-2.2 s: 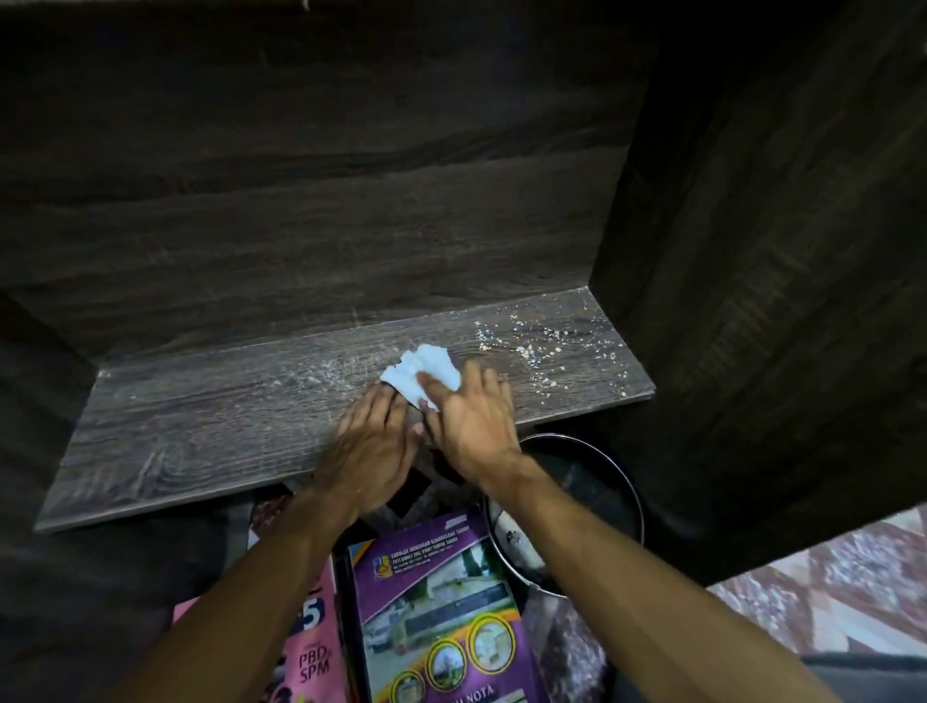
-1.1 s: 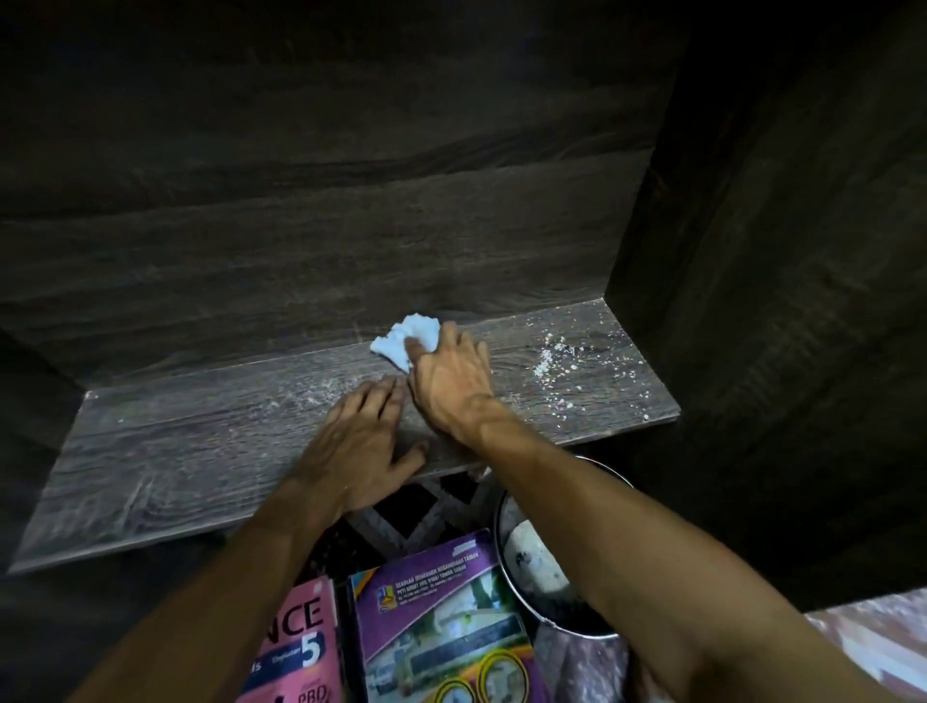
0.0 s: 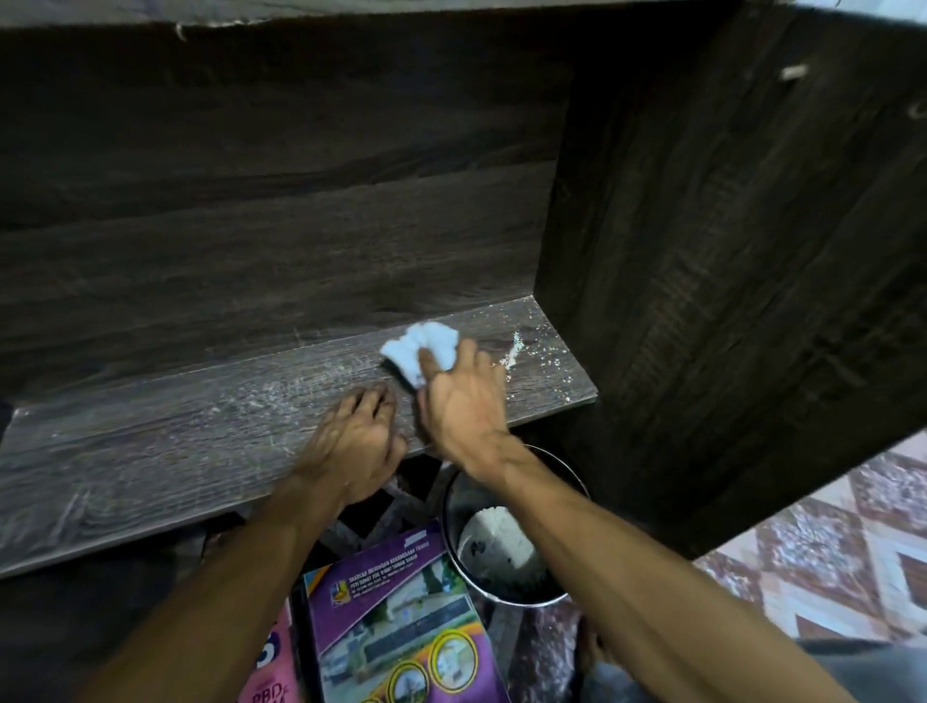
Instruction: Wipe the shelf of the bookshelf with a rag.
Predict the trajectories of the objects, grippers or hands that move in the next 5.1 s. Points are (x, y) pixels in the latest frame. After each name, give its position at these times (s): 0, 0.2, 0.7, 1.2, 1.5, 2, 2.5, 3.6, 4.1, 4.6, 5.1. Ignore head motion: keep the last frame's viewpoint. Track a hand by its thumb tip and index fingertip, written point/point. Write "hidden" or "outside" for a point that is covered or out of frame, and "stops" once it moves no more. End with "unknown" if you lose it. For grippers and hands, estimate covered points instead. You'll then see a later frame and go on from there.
light blue rag: (426, 352) (442, 363) (405, 331) (498, 295) (496, 308) (498, 345) (496, 387) (514, 389) (461, 361) (452, 324) (518, 302)
left hand: (400, 429)/(385, 398) (405, 428)/(380, 397) (405, 427)/(369, 380) (409, 429)/(374, 382) (416, 422)/(389, 375) (418, 422)/(408, 392) (446, 429)/(443, 394) (460, 435)/(462, 407) (440, 415)/(428, 395) (431, 404)/(426, 396) (450, 399)/(438, 397)
right hand: (430, 371)/(432, 352) (446, 383)/(453, 357) (410, 334)/(419, 330) (520, 320)/(506, 256) (517, 322)/(495, 285) (521, 342)/(495, 311) (522, 378)/(489, 359) (545, 392)/(514, 355) (487, 390)/(465, 345) (459, 328)/(457, 309) (528, 312)/(530, 301)

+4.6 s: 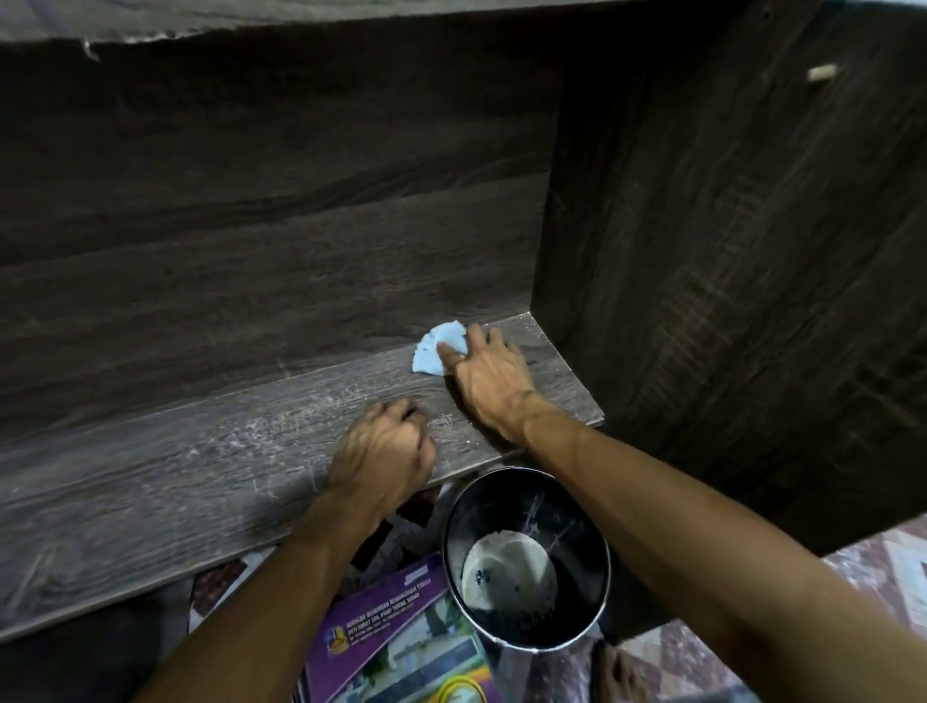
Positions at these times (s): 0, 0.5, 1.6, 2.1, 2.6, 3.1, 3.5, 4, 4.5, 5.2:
light blue rag: (445, 348) (514, 320) (523, 448) (437, 399) (406, 421) (503, 413) (366, 431) (452, 388) (511, 319) (542, 367)
left hand: (425, 438)/(420, 426) (446, 431)/(433, 427) (447, 467)/(439, 435) (390, 466)/(380, 437) (374, 482)/(372, 449) (358, 485)/(352, 470) (313, 497)/(297, 478) (433, 443)/(429, 412) (473, 399)/(461, 365) (480, 419)/(472, 388)
right hand: (453, 352)/(450, 331) (525, 332)/(527, 319) (526, 451)/(546, 451) (436, 436)/(441, 397) (405, 464)/(407, 414) (491, 455)/(504, 415) (366, 470)/(379, 430) (453, 430)/(443, 389) (508, 333)/(519, 317) (529, 401)/(535, 383)

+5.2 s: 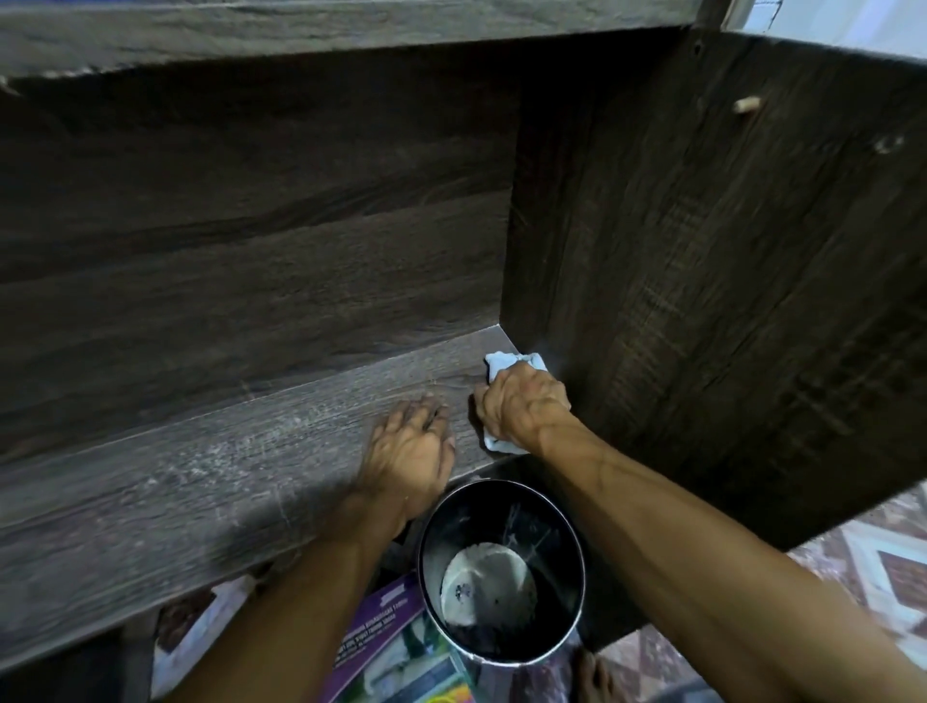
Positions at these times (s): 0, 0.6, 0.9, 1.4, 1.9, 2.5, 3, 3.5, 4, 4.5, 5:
light blue rag: (511, 380) (538, 458) (425, 432) (366, 451) (345, 440) (224, 476) (391, 411) (351, 449) (326, 425) (124, 476) outside
left hand: (451, 435)/(443, 404) (447, 476)/(449, 438) (386, 488)/(382, 465) (342, 496)/(335, 465) (297, 518)/(290, 487) (186, 574)/(181, 552) (208, 549)/(195, 531) (249, 543)/(250, 518) (97, 595)/(98, 567) outside outside
right hand: (499, 414)/(505, 396) (528, 456)/(545, 474) (413, 465)/(427, 411) (365, 489)/(374, 446) (341, 477)/(353, 438) (232, 526)/(245, 476) (391, 445)/(402, 414) (358, 488)/(346, 432) (323, 454)/(335, 435) (130, 513)/(135, 476) outside/(1, 477)

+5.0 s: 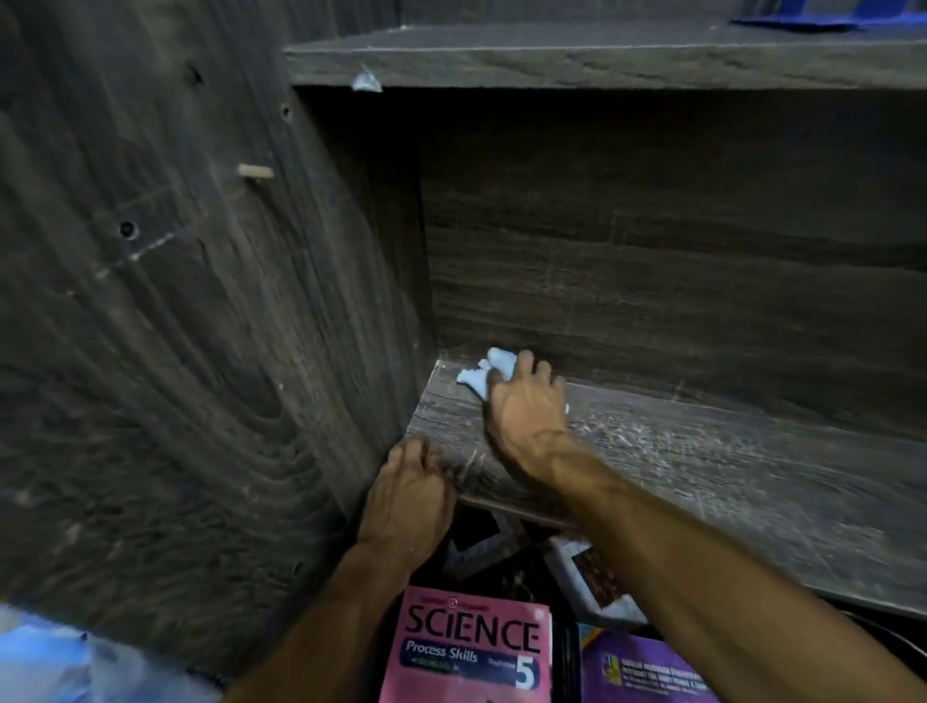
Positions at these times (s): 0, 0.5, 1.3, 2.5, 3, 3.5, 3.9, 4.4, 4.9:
light blue rag: (491, 373) (469, 368) (880, 467) outside outside outside outside outside outside
left hand: (446, 485)/(426, 477) (453, 468)/(430, 458) (694, 520)/(669, 493) (758, 544)/(719, 495) (768, 547)/(728, 502) (877, 580)/(822, 530) (923, 586)/(860, 523) (925, 578)/(869, 525) outside/(900, 522)
right hand: (499, 388)/(501, 370) (468, 383)/(471, 363) (851, 472)/(857, 452) outside outside outside outside outside outside

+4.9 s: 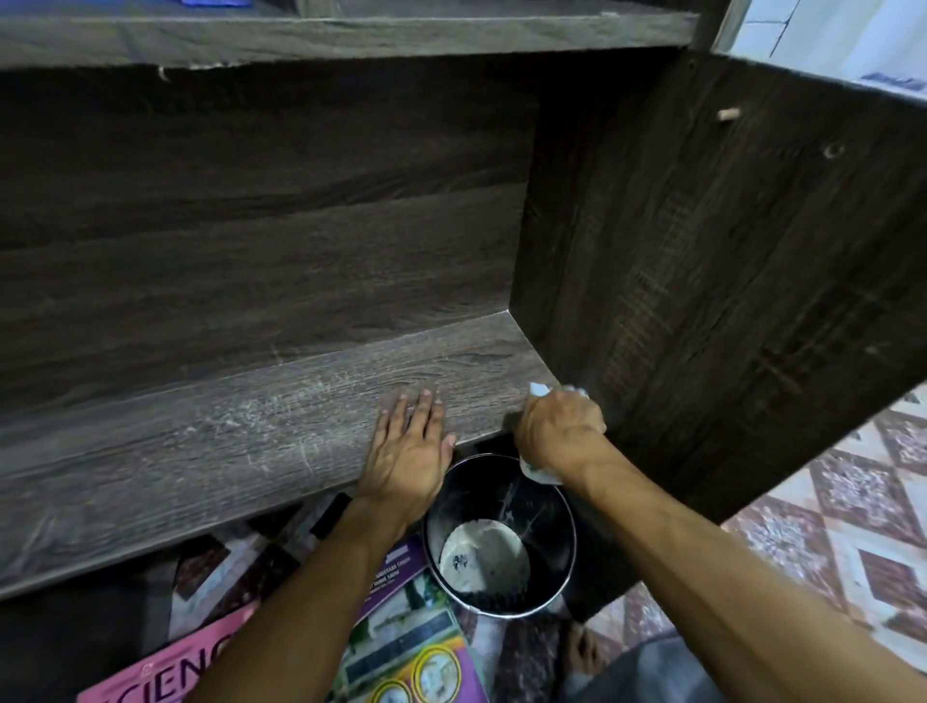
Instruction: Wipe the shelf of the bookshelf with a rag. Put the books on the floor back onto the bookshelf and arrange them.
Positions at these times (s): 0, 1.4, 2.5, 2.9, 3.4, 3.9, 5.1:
light blue rag: (547, 413) (523, 389) (470, 152) (423, 50) (483, 17) stops
stack of books with purple cover: (398, 638) (398, 638) (398, 638) (398, 638) (398, 638) (398, 638) (398, 685)
left hand: (454, 427)/(438, 391) (319, 478)/(306, 468) (425, 256)/(406, 244) (452, 17)/outside (373, 231)/(369, 195) (344, 568)/(344, 551) (366, 672)/(300, 698)
right hand: (548, 441)/(547, 418) (503, 438)/(518, 406) (577, 130)/(545, 21) outside (441, 158)/(407, 101) (387, 596)/(381, 586) outside/(409, 625)

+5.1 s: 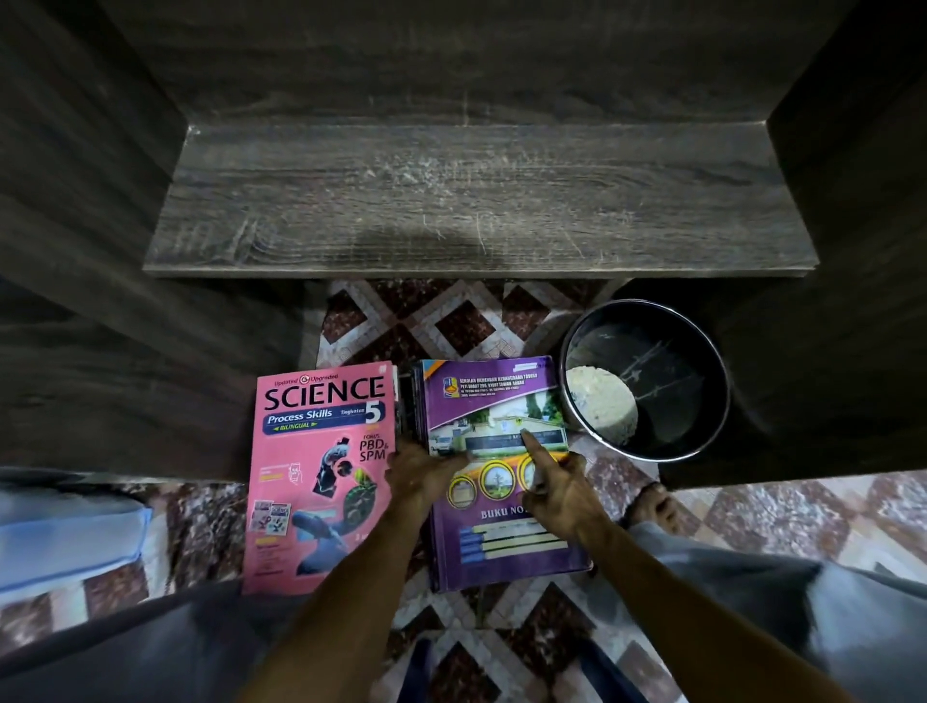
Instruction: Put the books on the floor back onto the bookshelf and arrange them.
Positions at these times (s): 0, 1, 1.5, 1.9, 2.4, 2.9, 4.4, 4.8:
stack of books with purple cover: (497, 467) (390, 479) (265, 278) outside outside (33, 52) (82, 57) (82, 57)
left hand: (480, 447)/(416, 444) (386, 431)/(282, 313) (152, 253)/outside outside (67, 176)/outside (130, 221)/(64, 258) (304, 460)/(287, 442) (301, 492)/(250, 471)
right hand: (516, 499)/(522, 427) (437, 355)/(468, 317) (325, 131)/(339, 119) outside outside/(119, 72) (28, 67)/(135, 87) (352, 430)/(352, 401) (352, 473)/(370, 423)

